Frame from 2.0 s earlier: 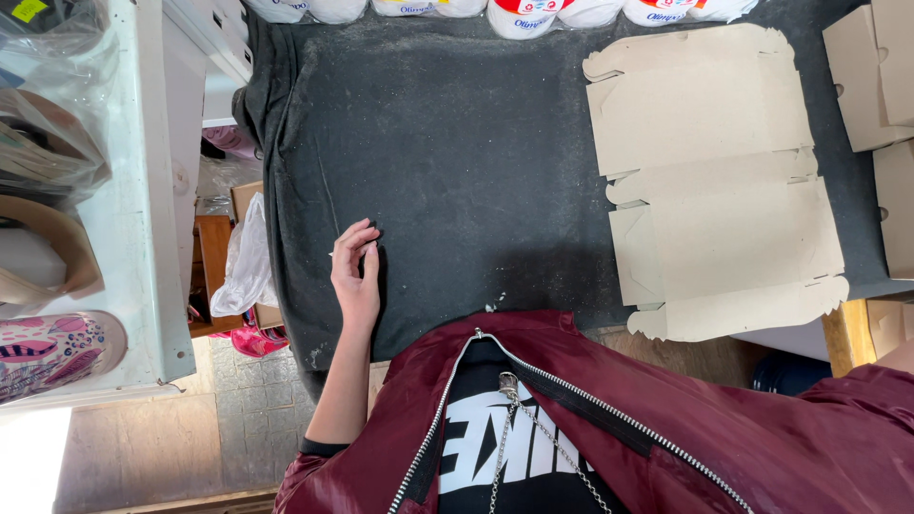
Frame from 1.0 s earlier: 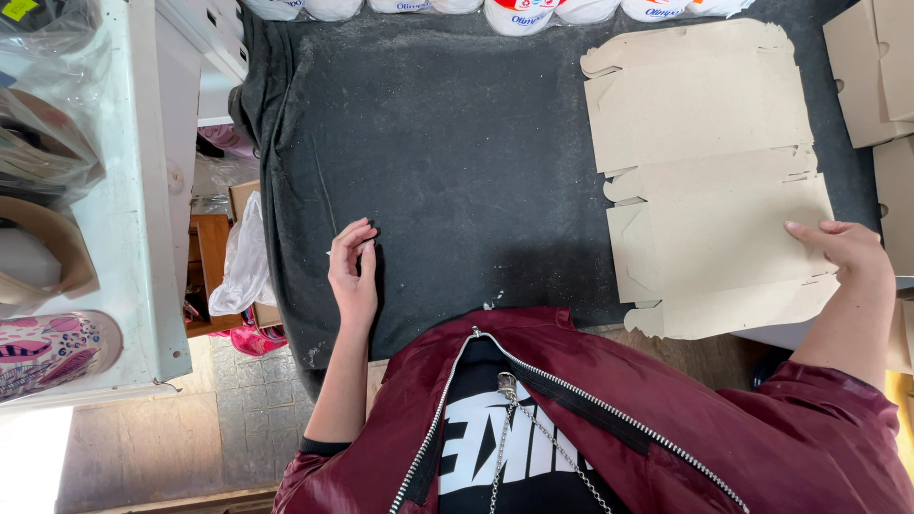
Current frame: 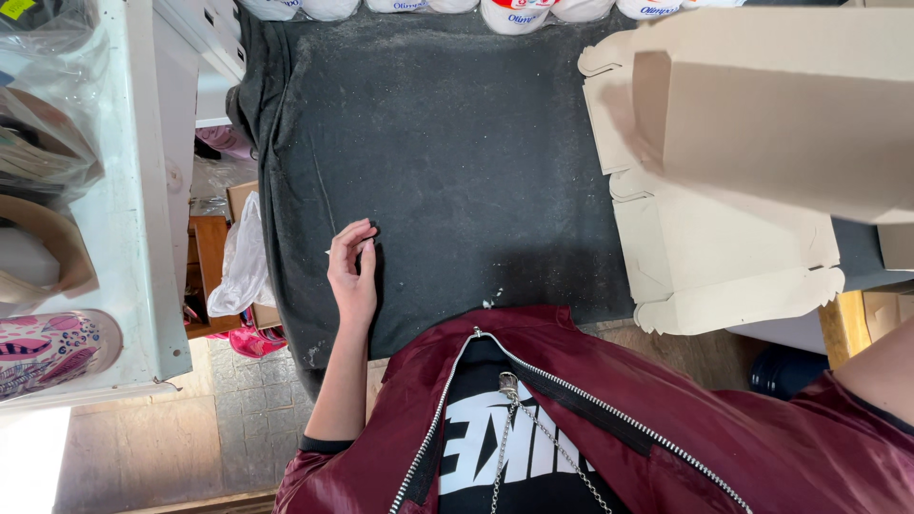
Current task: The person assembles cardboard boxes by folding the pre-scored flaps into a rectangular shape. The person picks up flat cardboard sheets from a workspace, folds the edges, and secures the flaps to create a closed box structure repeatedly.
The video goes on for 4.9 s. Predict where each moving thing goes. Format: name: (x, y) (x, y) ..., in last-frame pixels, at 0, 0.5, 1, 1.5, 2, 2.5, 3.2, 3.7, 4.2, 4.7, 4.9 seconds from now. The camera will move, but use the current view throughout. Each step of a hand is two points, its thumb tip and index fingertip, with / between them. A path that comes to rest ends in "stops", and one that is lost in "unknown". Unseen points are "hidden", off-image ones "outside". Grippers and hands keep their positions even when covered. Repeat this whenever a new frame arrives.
die-cut cardboard box blank: (730, 158) (701, 127) (651, 133) (571, 147) (530, 154) (448, 157) stops
left hand: (369, 243)/(367, 227) (367, 244)/(361, 226) (370, 244)/(364, 226) (408, 212)/(401, 178) (376, 231)/(377, 203) (336, 241)/(311, 211) (507, 240)/(514, 225) (491, 200)/(503, 205) (534, 201)/(537, 207) (543, 204)/(540, 204) (542, 202)/(541, 195)

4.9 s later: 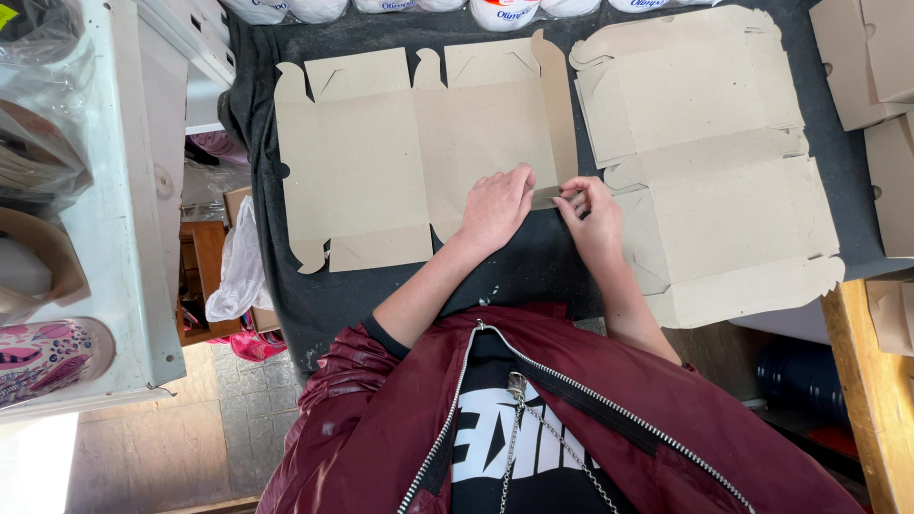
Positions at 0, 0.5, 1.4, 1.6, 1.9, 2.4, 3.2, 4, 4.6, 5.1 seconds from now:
die-cut cardboard box blank: (433, 153) (433, 151) (432, 147) (438, 139) (441, 134) (444, 133) (504, 125) stops
left hand: (530, 195)/(529, 188) (525, 196)/(523, 194) (449, 216)/(445, 216) (468, 207)/(460, 210) (481, 192)/(469, 212) (481, 189)/(471, 207) (444, 245)/(456, 210) (370, 229)/(379, 225) (412, 211)/(410, 213) (409, 212)/(405, 212)
right hand: (558, 198)/(563, 188) (556, 197)/(563, 198) (507, 203)/(529, 201) (506, 203)/(530, 199) (503, 203)/(527, 201) (505, 202)/(526, 203) (556, 184)/(574, 191) (480, 212)/(465, 201) stops

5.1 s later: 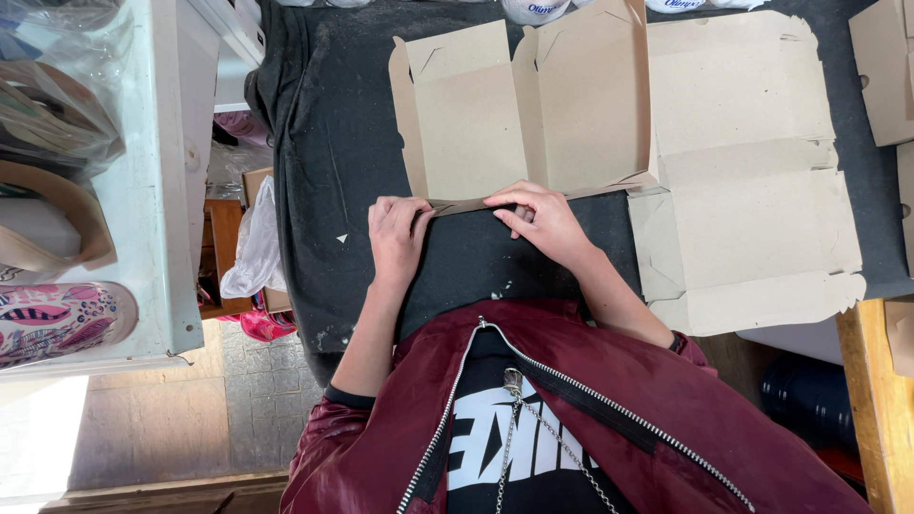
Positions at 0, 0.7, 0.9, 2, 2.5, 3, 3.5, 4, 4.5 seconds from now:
die-cut cardboard box blank: (527, 121) (484, 192) (499, 188) (425, 140) (430, 141) (429, 141) (479, 128) (509, 128) (513, 126)
left hand: (430, 207)/(427, 206) (434, 182)/(389, 135) (426, 177)/(426, 162) (484, 184)/(493, 180) (483, 187)/(493, 185) (484, 188)/(494, 188) (473, 248)/(471, 185) (448, 234)/(458, 206) (447, 215)/(453, 214)
right hand: (500, 213)/(489, 202) (620, 202)/(625, 202) (646, 161)/(654, 135) (586, 185)/(567, 166) (556, 195)/(559, 189) (531, 195)/(533, 193) (589, 173)/(592, 172) (548, 208)/(544, 197) (529, 206)/(523, 205)

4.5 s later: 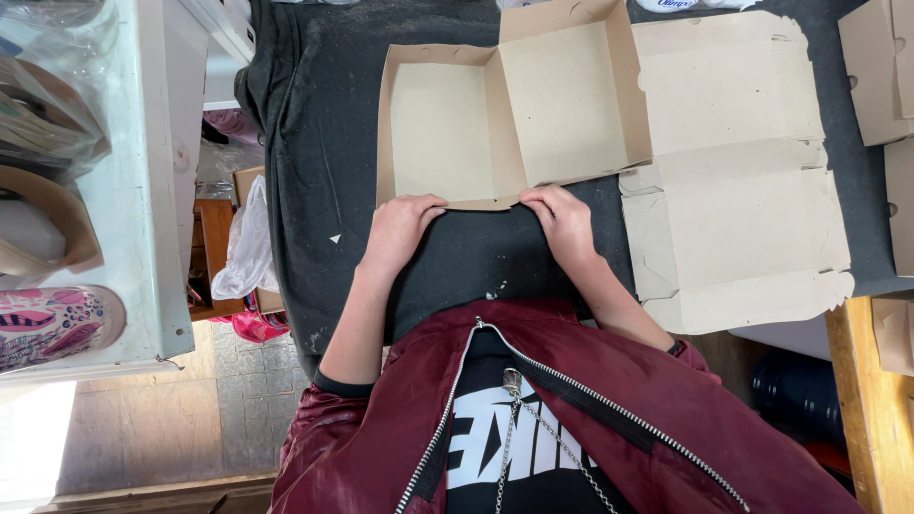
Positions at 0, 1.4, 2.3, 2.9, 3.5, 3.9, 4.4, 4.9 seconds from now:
die-cut cardboard box blank: (507, 121) (501, 107) (488, 104) (485, 108) (485, 103) (485, 104) (489, 108) (464, 156)
left hand: (440, 211)/(447, 209) (436, 190)/(440, 196) (436, 191)/(442, 197) (377, 199)/(391, 187) (402, 194)/(398, 201) (410, 191)/(408, 199) (376, 180)/(346, 148) (382, 110)/(363, 81)
right hand: (523, 201)/(517, 201) (509, 182)/(504, 186) (483, 183)/(494, 196) (455, 204)/(439, 200) (454, 198)/(437, 198) (454, 198)/(438, 199) (495, 214)/(494, 218) (567, 164)/(560, 166)

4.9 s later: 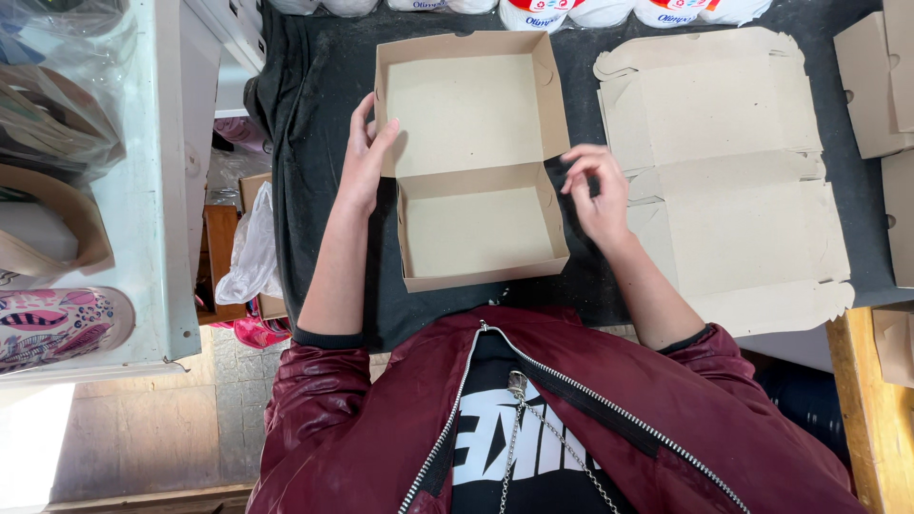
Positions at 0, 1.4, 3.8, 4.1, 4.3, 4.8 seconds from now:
die-cut cardboard box blank: (471, 164) (469, 225) hidden hidden hidden hidden
left hand: (393, 118)/(374, 91) (403, 275)/(407, 259) (373, 231)/(379, 217) stops
right hand: (573, 173)/(566, 175) (545, 249)/(547, 237) unknown

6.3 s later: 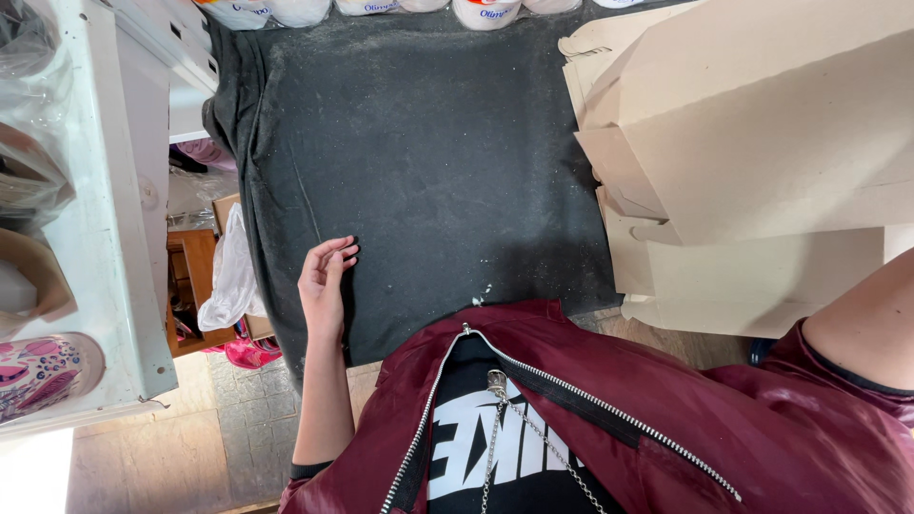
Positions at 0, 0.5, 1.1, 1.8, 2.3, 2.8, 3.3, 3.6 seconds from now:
die-cut cardboard box blank: hidden hidden (634, 107) (549, 137) (499, 148) (429, 161) (423, 163) (420, 164)
die-cut cardboard box blank: hidden (671, 211) (671, 211) (671, 211) (671, 211) (657, 174) (688, 163) (685, 156)
left hand: (337, 252)/(343, 240) (336, 250)/(341, 237) (339, 249)/(345, 236) (366, 240)/(384, 189) (365, 219)/(358, 193) (302, 248)/(302, 227) (294, 252)/(295, 230) (292, 252)/(293, 231)

